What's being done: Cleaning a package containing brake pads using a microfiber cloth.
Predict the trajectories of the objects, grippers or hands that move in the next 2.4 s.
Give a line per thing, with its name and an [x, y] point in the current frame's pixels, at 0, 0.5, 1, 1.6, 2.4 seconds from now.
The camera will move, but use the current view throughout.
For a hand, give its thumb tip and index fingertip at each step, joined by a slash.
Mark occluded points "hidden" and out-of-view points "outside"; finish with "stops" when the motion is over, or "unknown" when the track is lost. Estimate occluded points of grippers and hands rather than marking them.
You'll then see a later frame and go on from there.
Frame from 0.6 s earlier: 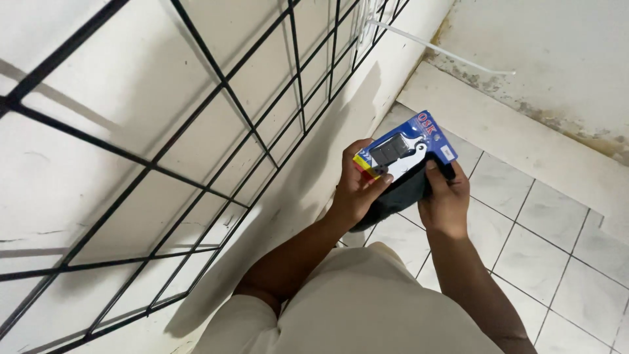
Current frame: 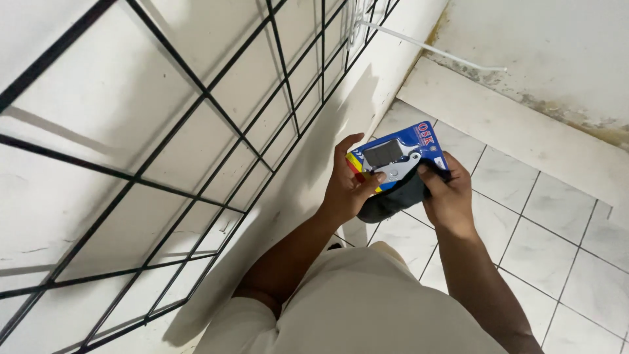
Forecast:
blue brake pad package: [398, 157] [397, 160] [398, 160] [398, 167] [400, 172]
left hand: [388, 181]/[363, 135] [385, 183]/[367, 138] [384, 180]/[367, 136] [383, 186]/[371, 137] [384, 187]/[372, 126]
right hand: [411, 164]/[418, 162] [421, 170]/[423, 166] [425, 169]/[423, 164] [426, 176]/[436, 160] [429, 172]/[434, 167]

